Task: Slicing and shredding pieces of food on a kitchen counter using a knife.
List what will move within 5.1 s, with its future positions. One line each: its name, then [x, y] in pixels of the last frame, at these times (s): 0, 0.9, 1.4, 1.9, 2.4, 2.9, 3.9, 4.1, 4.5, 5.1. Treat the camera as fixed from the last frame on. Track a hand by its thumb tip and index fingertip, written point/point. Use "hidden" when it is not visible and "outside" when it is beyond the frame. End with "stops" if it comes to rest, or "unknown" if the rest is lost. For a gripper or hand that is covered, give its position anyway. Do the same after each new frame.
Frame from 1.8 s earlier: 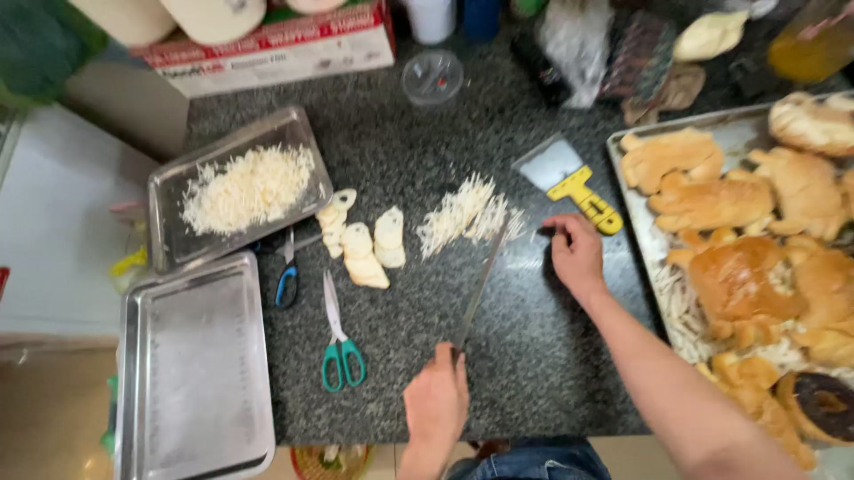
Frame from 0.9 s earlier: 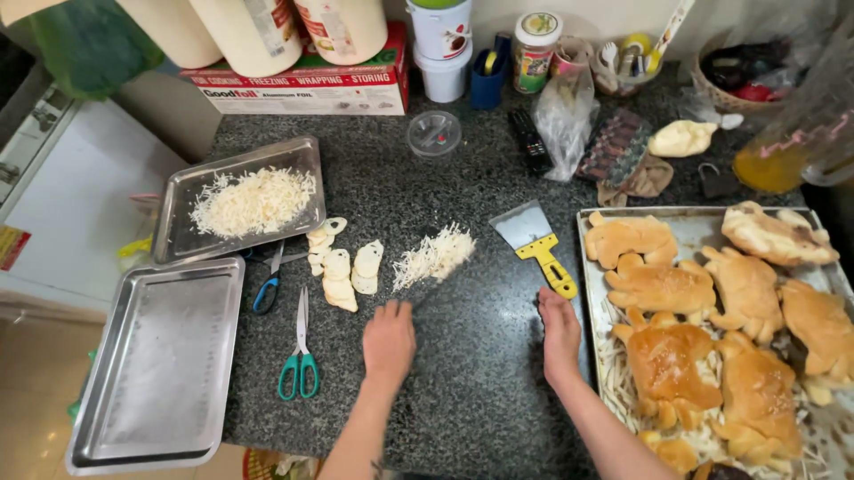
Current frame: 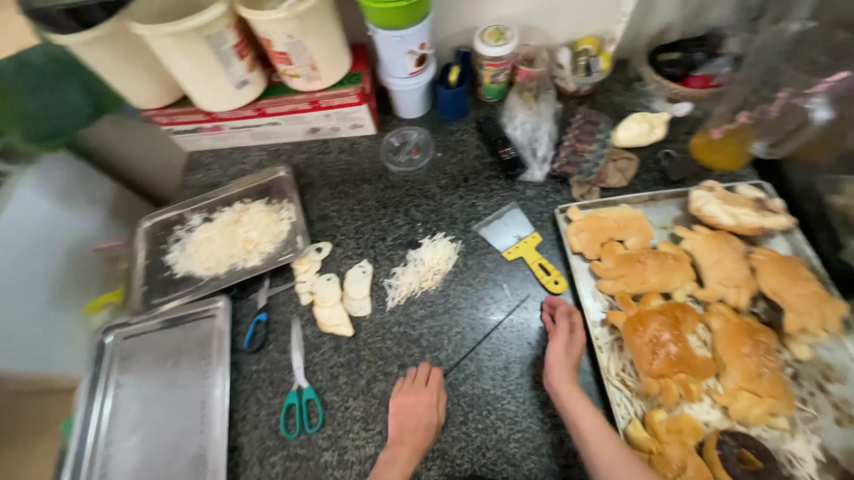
long serrated knife: [480, 341] [347, 313] [319, 271] [330, 267] [423, 311] [450, 349] [456, 355] [459, 349] [453, 344] [462, 339]
thin bread slice: [358, 280] [358, 280] [360, 272] [379, 263] [489, 298] [476, 295] stops
left hand: [440, 388]/[437, 382] [328, 357]/[327, 347] [297, 343]/[296, 335] [303, 339]/[304, 330] [402, 377]/[399, 374] [446, 391]/[438, 393] [444, 416]/[434, 420] [447, 412]/[436, 417] [443, 405]/[433, 410] [451, 397]/[441, 404]
right hand: [567, 308]/[551, 301] [479, 296]/[487, 281] [378, 283]/[404, 289] [407, 274]/[413, 275] [510, 296]/[519, 286] [477, 305]/[479, 295] stops

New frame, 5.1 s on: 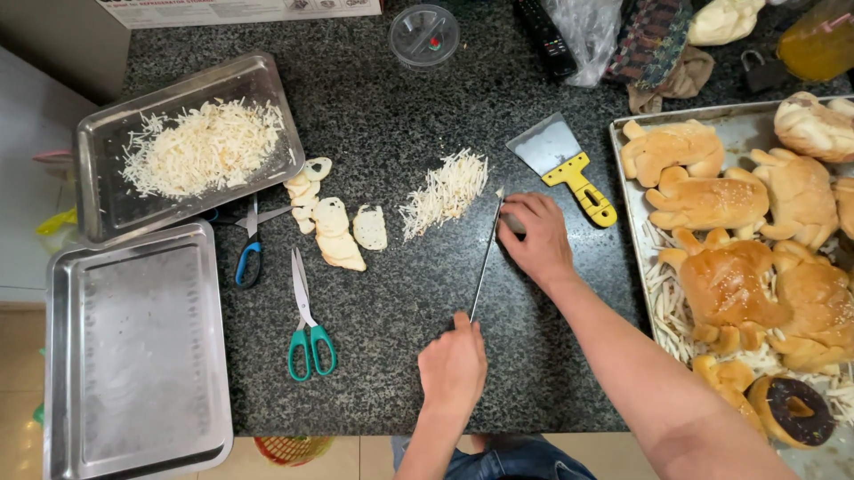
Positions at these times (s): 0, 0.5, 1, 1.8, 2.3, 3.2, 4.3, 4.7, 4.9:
long serrated knife: [484, 267] [484, 266] [470, 270] [482, 275] [477, 291] [487, 266] [488, 263] [492, 254] [484, 280]
left hand: [473, 327]/[461, 334] [473, 328]/[461, 329] [461, 336]/[449, 342] [470, 339]/[458, 342] [462, 361]/[448, 355] [475, 330]/[462, 330] [477, 325]/[465, 331] [481, 318]/[468, 321] [471, 346]/[457, 349]

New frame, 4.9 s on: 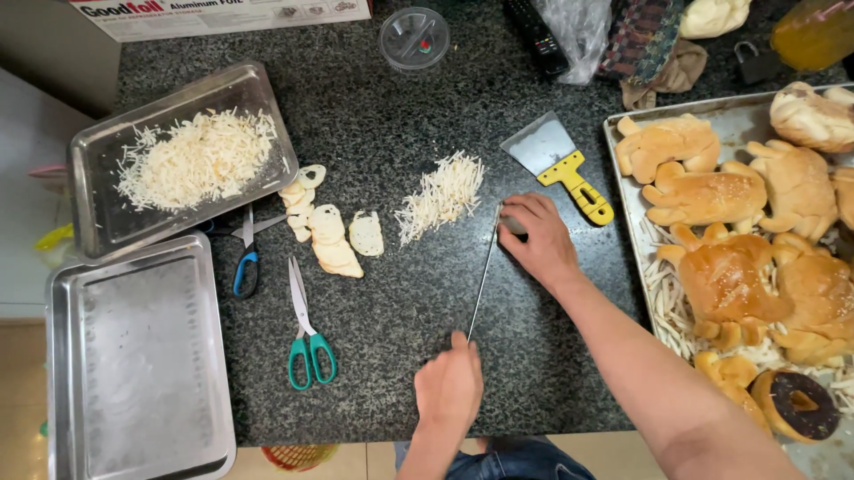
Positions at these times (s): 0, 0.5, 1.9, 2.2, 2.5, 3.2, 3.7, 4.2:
long serrated knife: [482, 283] [475, 300] [483, 290] [471, 273] [490, 267] [492, 272] [472, 282] [494, 266]
left hand: [470, 349]/[457, 353] [461, 371]/[449, 374] [473, 360]/[460, 364] [464, 338]/[453, 345] [478, 329]/[466, 335] [480, 337]/[468, 341] [464, 345]/[453, 351] [482, 329]/[470, 336]

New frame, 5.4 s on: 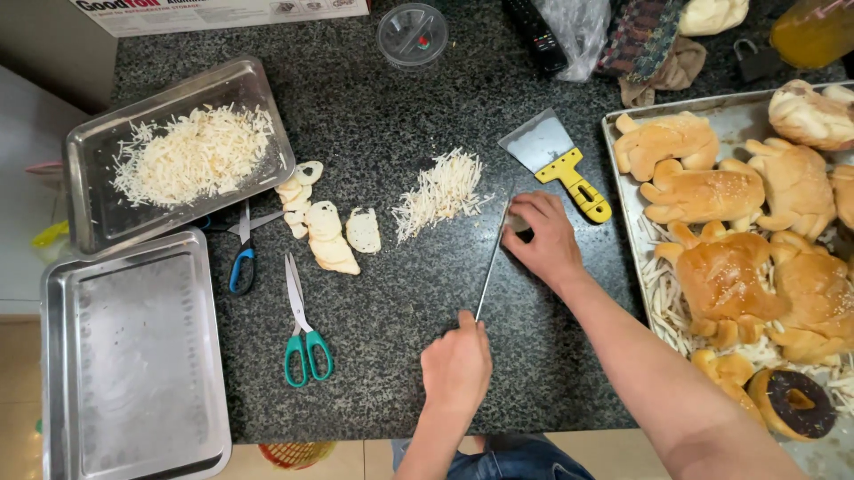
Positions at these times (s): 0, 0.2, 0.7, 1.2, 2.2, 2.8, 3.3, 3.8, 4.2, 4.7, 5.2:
long serrated knife: [491, 264] [491, 267] [488, 274] [476, 288] [488, 277] [474, 280] [494, 267] [493, 276] [487, 288] [466, 291] [496, 261]
left hand: [478, 328]/[465, 330] [480, 332]/[467, 334] [476, 339]/[465, 344] [464, 354]/[453, 357] [475, 342]/[464, 346] [464, 344]/[453, 352] [481, 332]/[468, 334] [479, 340]/[466, 344] [475, 352]/[464, 359] [458, 355]/[447, 361] [483, 327]/[470, 331]

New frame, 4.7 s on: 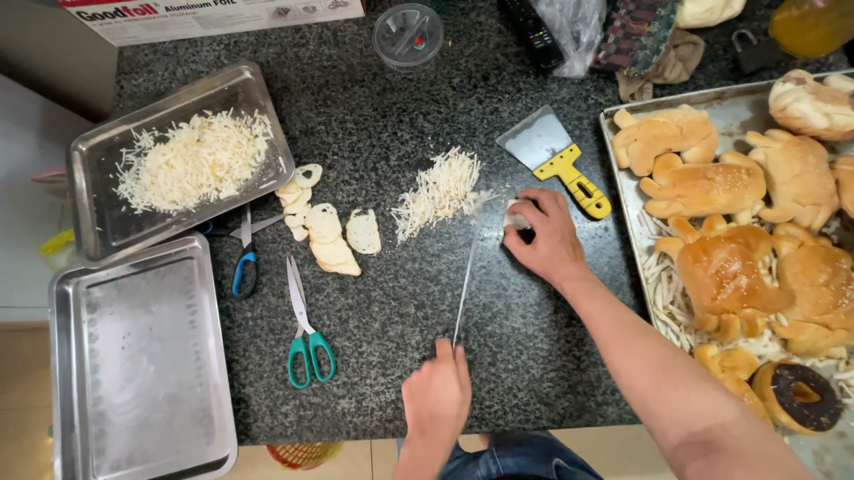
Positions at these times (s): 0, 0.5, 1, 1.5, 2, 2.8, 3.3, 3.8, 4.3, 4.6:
long serrated knife: [464, 289] [494, 259] [490, 273] [478, 297] [496, 261] [490, 280] [480, 299] [496, 262] [497, 260] [500, 249]
left hand: [458, 353]/[447, 359] [482, 324]/[469, 329] [477, 338]/[465, 341] [464, 363]/[452, 362] [484, 327]/[471, 328] [479, 344]/[467, 342] [467, 368]/[454, 369] [482, 326]/[468, 329] [483, 326]/[470, 326] [488, 315]/[477, 314]

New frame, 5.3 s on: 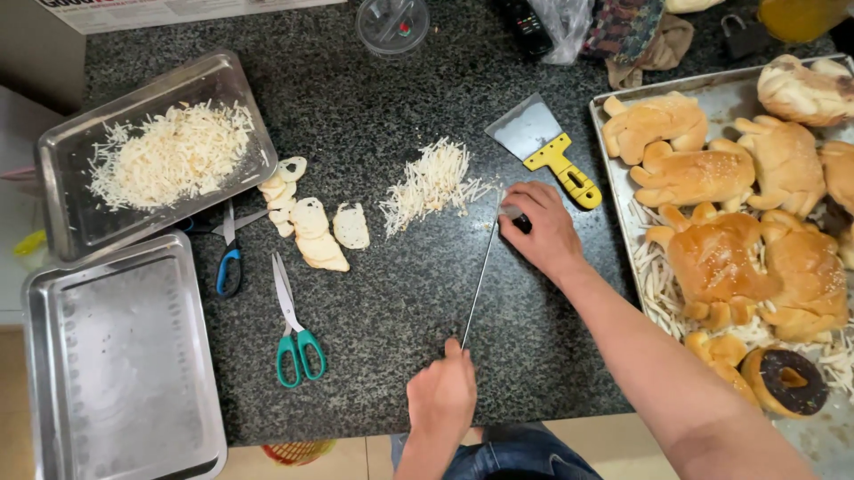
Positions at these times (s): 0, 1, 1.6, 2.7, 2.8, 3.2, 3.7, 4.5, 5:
long serrated knife: [476, 291] [493, 250] [478, 294] [488, 270] [489, 264] [481, 292] [492, 257] [491, 263] [470, 278]
left hand: [465, 358]/[451, 358] [479, 316]/[467, 318] [466, 362]/[454, 367] [476, 337]/[462, 337] [478, 329]/[465, 332] [468, 360]/[457, 364] [480, 322]/[467, 326] [480, 328]/[468, 331] [462, 343]/[449, 346]

